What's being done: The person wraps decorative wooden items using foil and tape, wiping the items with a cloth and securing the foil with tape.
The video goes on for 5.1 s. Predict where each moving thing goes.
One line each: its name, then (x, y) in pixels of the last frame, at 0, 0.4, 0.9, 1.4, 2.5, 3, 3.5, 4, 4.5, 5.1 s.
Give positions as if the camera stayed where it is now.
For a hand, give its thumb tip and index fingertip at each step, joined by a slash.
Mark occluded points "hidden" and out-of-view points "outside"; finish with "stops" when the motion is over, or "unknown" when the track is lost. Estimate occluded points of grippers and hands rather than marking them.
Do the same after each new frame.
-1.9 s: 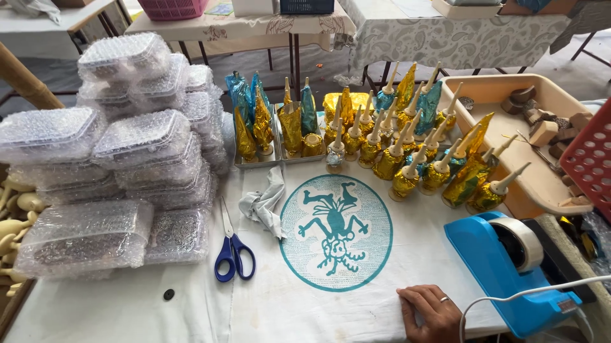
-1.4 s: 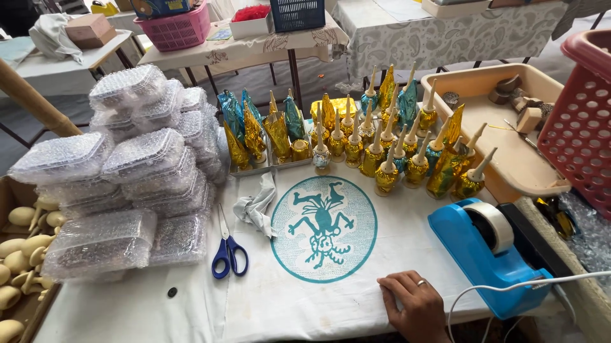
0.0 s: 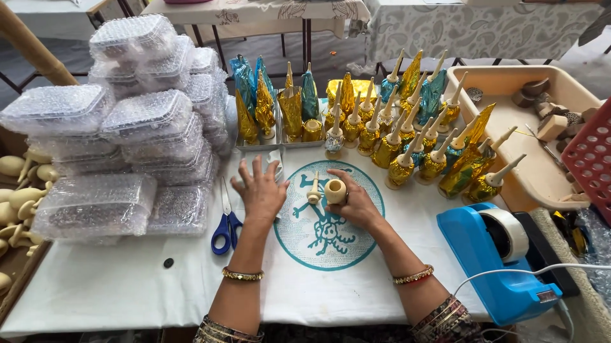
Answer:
light grey wiping cloth: (276, 166) (288, 156) (329, 189) (338, 192) (347, 177) (321, 196) (321, 206) (328, 207) (324, 214) (324, 209)
round wooden cup: (335, 191) (328, 190) (329, 191) hidden (356, 171) (330, 184) (339, 182) (339, 182) (338, 182) (340, 187)
left hand: (285, 184)/(278, 161) (290, 166)/(286, 158) (336, 166)/(345, 172) (343, 177)/(338, 175) (348, 183)/(346, 146) (328, 196)/(337, 163) (333, 205)/(335, 167) (346, 207)/(340, 171) (335, 181)/(330, 161) (334, 203)/(338, 168)
right hand: (325, 211)/(328, 173) (326, 204)/(328, 187) (325, 204)/(325, 186) (334, 204)/(333, 202) (355, 175)/(356, 152) (333, 190)/(335, 186) (332, 194)/(333, 192) (341, 189)/(338, 189) (344, 191)/(339, 193) (337, 189)/(333, 189)

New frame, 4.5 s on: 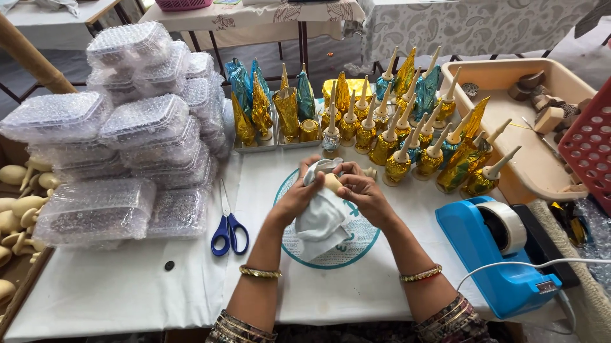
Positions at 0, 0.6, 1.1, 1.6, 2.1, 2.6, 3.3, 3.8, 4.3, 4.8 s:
light grey wiping cloth: (320, 214) (319, 210) (308, 177) (313, 177) (308, 194) (309, 196) (310, 199) (308, 184) (310, 189) (250, 151)
round wooden cup: (332, 182) (333, 187) hidden hidden hidden hidden (314, 167) (315, 162) (320, 164) (295, 191)
left hand: (328, 182)/(324, 162) (329, 203)/(331, 169) (318, 197)/(311, 167) (310, 197)/(305, 163) (315, 201)/(308, 165) (322, 197)/(313, 163) (306, 177)/(310, 157) (299, 166)/(300, 159) (290, 162)/(299, 164) (250, 157)/(239, 153)
right hand: (337, 191)/(333, 193) (331, 189)/(327, 189) (312, 176)/(307, 177) (314, 175)/(310, 179) (318, 177)/(312, 181) (318, 174)/(311, 178) (326, 168)/(315, 171) (320, 172)/(320, 162) (319, 176)/(335, 155) (303, 200)/(303, 176)

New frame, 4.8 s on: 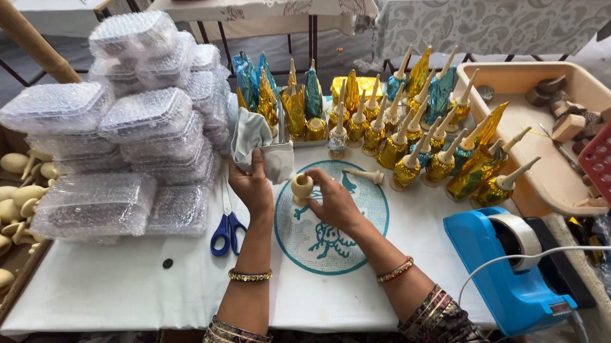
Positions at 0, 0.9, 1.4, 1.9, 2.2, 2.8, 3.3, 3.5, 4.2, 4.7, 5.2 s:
light grey wiping cloth: (258, 145) (339, 184) (336, 202) (323, 185) (314, 177) (309, 198) (299, 199) (301, 200) (298, 171) (301, 193) (302, 192)
round wooden cup: (302, 188) (311, 176) stops
pointed wooden spire lid: (366, 175) (351, 160) (352, 161) (339, 166) (340, 168) (320, 184) (306, 185) (310, 186) (302, 175) (299, 183) hidden
left hand: (257, 150)/(246, 146) (351, 177)/(340, 162) (334, 167)/(336, 165) (313, 168)/(311, 148) (292, 164)/(294, 150) (272, 159)/(297, 156) (260, 156)/(282, 170) (259, 156)/(282, 168) (261, 156)/(280, 147) (263, 156)/(285, 156) (274, 155)/(289, 165)
right hand: (309, 197)/(311, 173) (346, 168)/(349, 156) (347, 167)/(349, 155) (324, 173)/(326, 162) (337, 167)/(341, 154) (326, 179)/(321, 174) (311, 188)/(307, 182) (304, 196)/(309, 177) (312, 189)/(317, 171) (308, 188)/(306, 195) (311, 191)/(316, 187)

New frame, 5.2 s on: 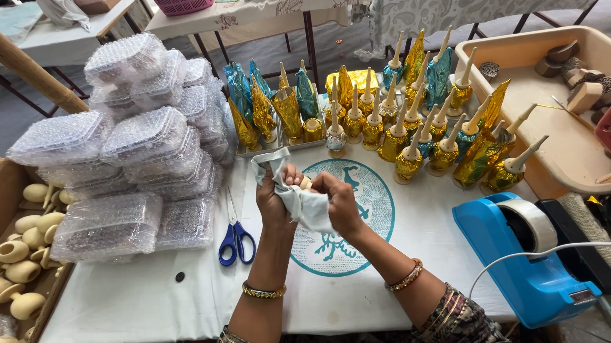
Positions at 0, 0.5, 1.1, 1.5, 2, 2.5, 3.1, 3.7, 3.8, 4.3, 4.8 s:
light grey wiping cloth: (297, 197) (301, 199) (295, 209) (289, 208) (292, 207) (290, 209) (289, 210) (293, 210) (289, 211) (286, 212) (310, 159)
pointed wooden spire lid: hidden hidden (297, 191) (298, 191) (304, 191) (302, 192) (301, 194) (304, 196) (302, 194) (300, 199) (313, 166)
left hand: (265, 164)/(281, 172) (269, 165)/(277, 163) (241, 168)/(269, 180) (246, 165)/(268, 181) (250, 165)/(272, 183) (246, 166)/(268, 184) (248, 164)/(269, 184) (249, 164)/(269, 185) (247, 162)/(268, 184) (238, 164)/(261, 181) (309, 180)/(325, 166)
right hand: (306, 195)/(311, 191) (305, 195)/(304, 197) (294, 202)/(303, 188) (297, 198)/(300, 189) (298, 198)/(301, 191) (301, 196)/(305, 201) (301, 194)/(303, 199) (297, 203)/(303, 200) (301, 198)/(304, 207) (295, 202)/(295, 206) (319, 175)/(315, 171)

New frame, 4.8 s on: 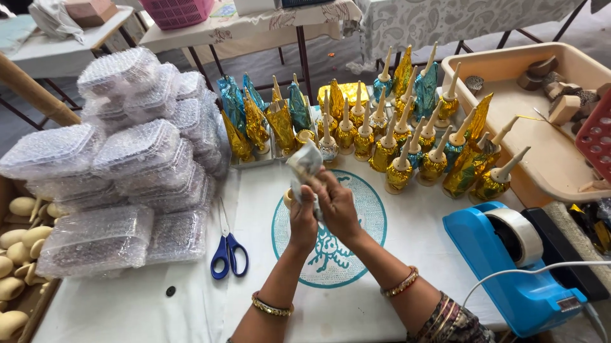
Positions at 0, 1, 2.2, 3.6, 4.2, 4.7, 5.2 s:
light grey wiping cloth: (305, 170) (236, 246) stops
round wooden cup: (288, 198) (298, 201) (307, 206) (310, 211) stops
pointed wooden spire lid: (307, 176) (320, 206) (331, 211) stops
left hand: (303, 190)/(319, 176) (310, 219)/(306, 182) (316, 220)/(314, 198) (292, 195)/(296, 180) (294, 195)/(298, 180) (299, 196)/(303, 181) (300, 197)/(305, 183)
right hand: (313, 186)/(309, 181) (316, 218)/(323, 192) (340, 225)/(346, 206) outside outside outside outside

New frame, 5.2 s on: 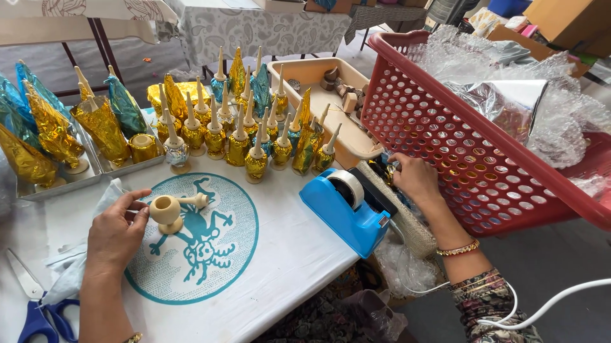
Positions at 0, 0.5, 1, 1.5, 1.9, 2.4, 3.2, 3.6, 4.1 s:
round wooden cup: (166, 213) (166, 213) (166, 213) (166, 213) (166, 213) (166, 213) (166, 213) (155, 194) (189, 254)
gold and silver foil sheet: (391, 166) (350, 170) (253, 204) (269, 207) (269, 205) (192, 178) (217, 257) (196, 266) (174, 284)
left hand: (147, 208)/(150, 191) (126, 195)/(132, 177) (209, 230)/(215, 185) (233, 219)/(207, 168) (233, 213)/(227, 209) (172, 216)/(166, 218) (208, 305)/(220, 265) (199, 315)/(209, 277) (154, 312)/(179, 289)
right hand: (398, 172)/(390, 160) (371, 181)/(364, 173) (238, 169)/(232, 167) (231, 182)/(223, 175) (238, 175)/(225, 166) (215, 200)/(207, 173) (181, 218)/(169, 189) (147, 216)/(148, 185) (200, 270)/(174, 247)

